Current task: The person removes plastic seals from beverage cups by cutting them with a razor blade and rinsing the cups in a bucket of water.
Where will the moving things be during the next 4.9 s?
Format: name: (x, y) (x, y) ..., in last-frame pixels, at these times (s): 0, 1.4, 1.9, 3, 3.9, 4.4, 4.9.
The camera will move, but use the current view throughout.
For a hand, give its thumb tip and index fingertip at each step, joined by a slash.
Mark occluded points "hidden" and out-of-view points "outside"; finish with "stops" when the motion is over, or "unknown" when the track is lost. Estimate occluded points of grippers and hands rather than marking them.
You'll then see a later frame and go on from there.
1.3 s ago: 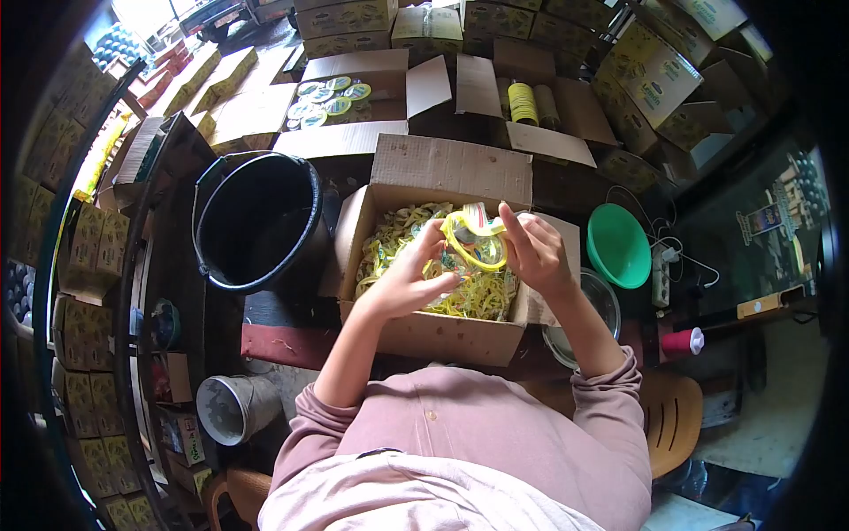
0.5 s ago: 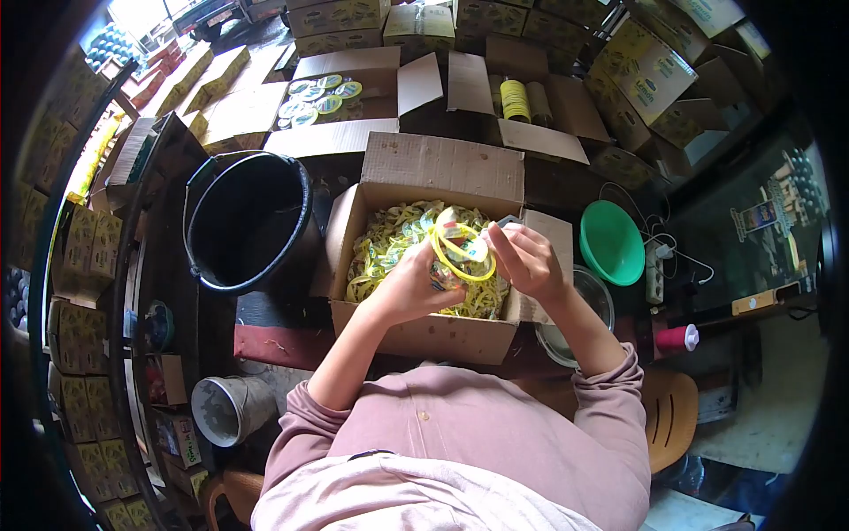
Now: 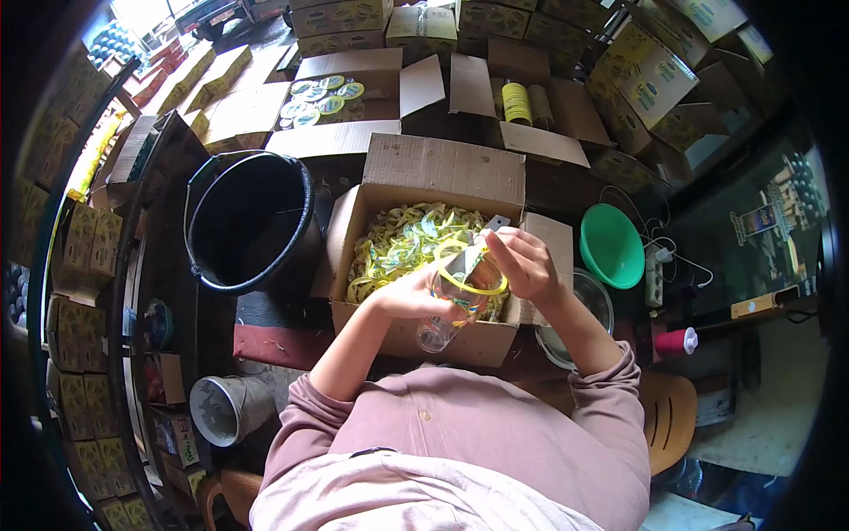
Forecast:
clear plastic cup with yellow rim: (456, 292) (406, 245) (415, 259) (415, 271) (424, 267) (428, 270) (432, 275)
gray metal razor blade: (494, 228) (491, 240) (471, 256) (465, 266) (472, 266) (474, 257) (486, 261)
left hand: (462, 320)/(482, 295) (423, 274)/(405, 221) (434, 288)/(397, 227) (456, 299)/(388, 229) (468, 290)/(391, 239) (467, 295)/(396, 241) (463, 304)/(405, 235)
right hand: (487, 258)/(484, 228) (494, 255)/(494, 245) (467, 271)/(474, 264) (460, 282)/(471, 274) (462, 281)/(470, 275) (471, 275)/(478, 268) (478, 277)/(489, 272)

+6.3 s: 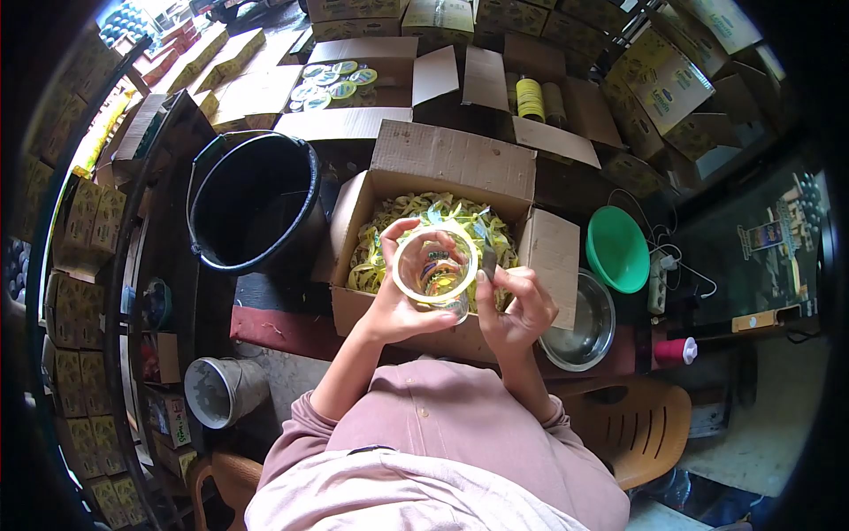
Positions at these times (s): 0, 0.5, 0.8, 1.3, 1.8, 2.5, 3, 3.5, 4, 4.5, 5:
clear plastic cup with yellow rim: (436, 269) (440, 277) (450, 284) (440, 261) (449, 265) (444, 260) (445, 269) (454, 278) (451, 280) (442, 276) (444, 261)
left hand: (457, 315)/(426, 219) (460, 313)/(435, 231) (455, 317)/(452, 241) (458, 296)/(434, 223) (452, 300)/(442, 237) (453, 295)/(446, 226) (452, 303)/(448, 240) (461, 315)/(460, 249) (465, 312)/(461, 256) (459, 309)/(454, 252) (459, 296)/(448, 231)
right hand: (483, 277)/(494, 276) (483, 276)/(490, 269) (487, 273)/(495, 264) (487, 272)/(498, 270) (489, 266)/(495, 257) (489, 275)/(500, 271) (486, 271)/(491, 261) (485, 270)/(496, 263) (487, 277)/(496, 271) (485, 280)/(492, 277) (489, 274)/(499, 269)

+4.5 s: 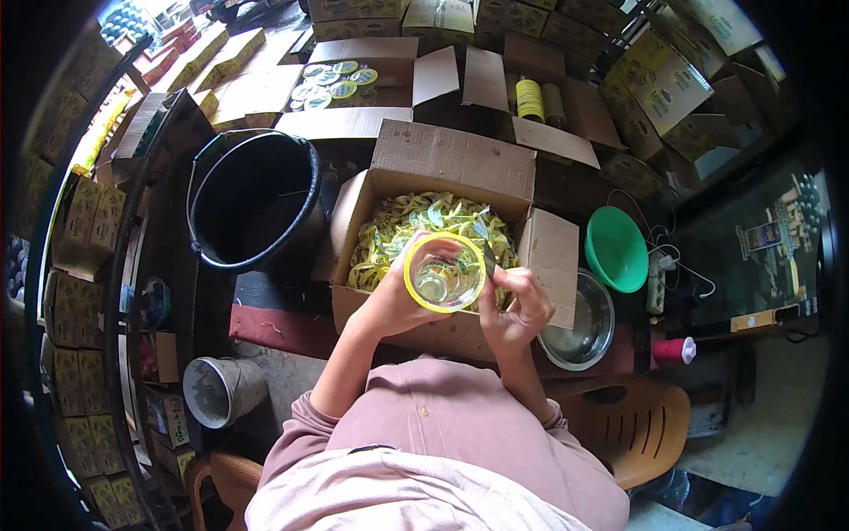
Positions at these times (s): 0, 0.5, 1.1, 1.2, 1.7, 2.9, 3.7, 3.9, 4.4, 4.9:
left hand: (460, 306)/(455, 249) (460, 293)/(449, 229) (470, 299)/(456, 236) (468, 299)/(454, 236) (465, 302)/(461, 242) (474, 289)/(449, 228) (465, 310)/(463, 250) (464, 309)/(462, 251) (470, 300)/(449, 236) (467, 313)/(463, 251)

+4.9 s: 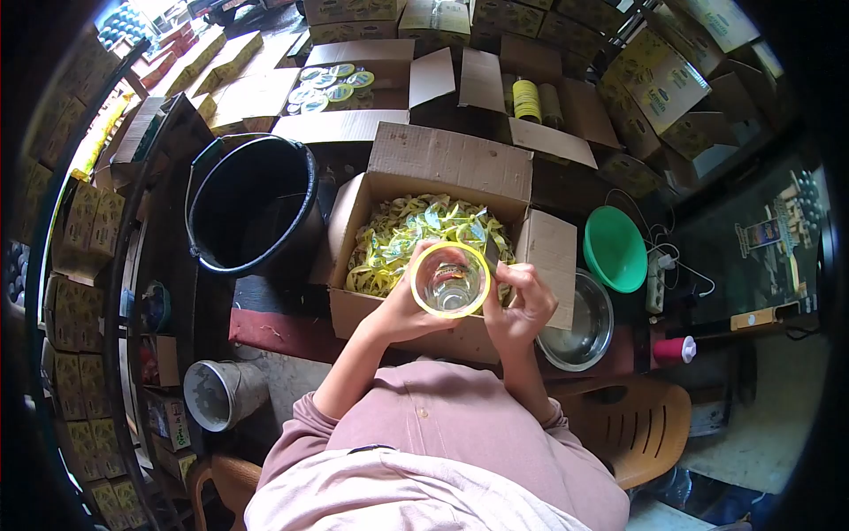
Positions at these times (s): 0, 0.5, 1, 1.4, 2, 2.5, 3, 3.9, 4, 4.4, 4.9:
clear plastic cup with yellow rim: (450, 280) (446, 279) (448, 268) (445, 261) (450, 267) (456, 278) (442, 269) stops
left hand: (463, 316)/(458, 254) (458, 319)/(453, 246) (464, 307)/(459, 242) (461, 295)/(446, 228) (465, 303)/(449, 236) (463, 313)/(459, 249) (454, 295)/(447, 232) (461, 297)/(452, 238) (461, 291)/(451, 232) (462, 286)/(448, 227) (463, 293)/(456, 236)

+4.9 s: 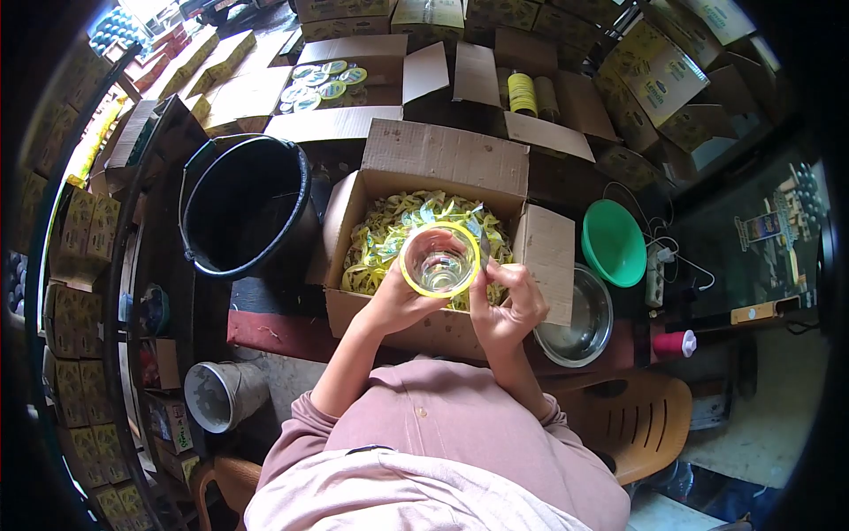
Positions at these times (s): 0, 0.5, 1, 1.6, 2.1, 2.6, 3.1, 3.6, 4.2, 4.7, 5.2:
clear plastic cup with yellow rim: (440, 264) (442, 266) (434, 264) (433, 265) (427, 253) (435, 256) (435, 257) (441, 264) stops
left hand: (458, 293)/(450, 236) (453, 298)/(450, 237) (452, 289)/(440, 231) (452, 293)/(441, 231) (454, 277)/(430, 222) (457, 282)/(436, 229) (457, 286)/(437, 230) (459, 290)/(444, 235) (458, 294)/(450, 239) (458, 290)/(448, 234) (455, 289)/(448, 231)
right hand: (479, 271)/(487, 261) (482, 259)/(492, 251) (467, 271)/(475, 268) (478, 264)/(485, 260) (468, 271)/(471, 268) (473, 266)/(478, 257) (477, 261)/(486, 257) (477, 263)/(485, 261) (480, 263)/(486, 258) (479, 268)/(488, 264) (484, 268)/(492, 264)

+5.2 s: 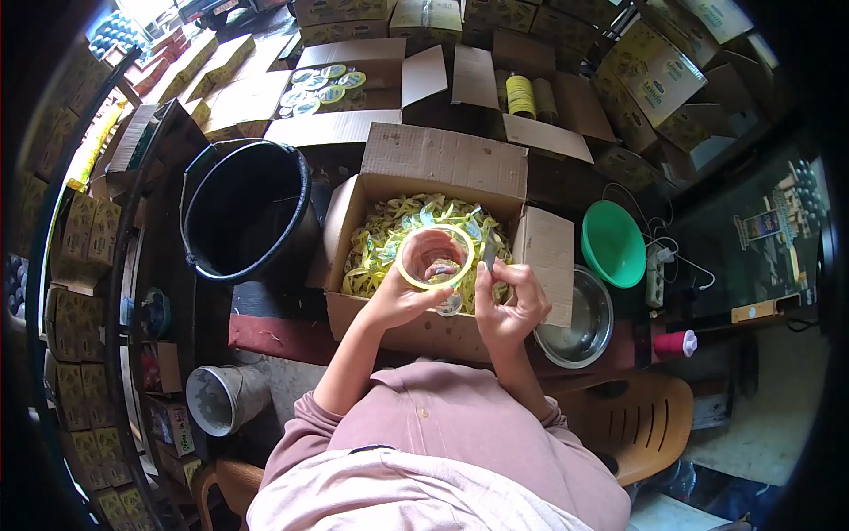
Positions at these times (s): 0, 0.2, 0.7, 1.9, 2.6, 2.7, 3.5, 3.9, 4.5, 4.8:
clear plastic cup with yellow rim: (438, 267) (438, 269) (441, 273) (422, 264) (429, 267) (426, 266) (427, 266) (397, 246) (384, 251) (405, 254)
gray metal razor blade: (488, 254) (477, 257) (481, 254) (462, 249) (473, 236) (473, 247) (481, 244) (512, 220) (449, 260) (456, 243)
left hand: (455, 292)/(447, 234) (452, 292)/(446, 236) (452, 302)/(450, 244) (445, 285)/(426, 231) (452, 291)/(437, 239) (450, 288)/(434, 237) (448, 292)/(437, 237) (420, 251)/(399, 215) (389, 257)/(388, 214) (422, 274)/(399, 217)
right hand: (483, 270)/(491, 266) (476, 273)/(483, 271) (477, 271)/(484, 264) (461, 267)/(471, 261) (470, 260)/(480, 252) (470, 269)/(480, 261) (477, 265)/(486, 255) (502, 233)/(515, 220) (449, 268)/(454, 225) (456, 259)/(463, 245)

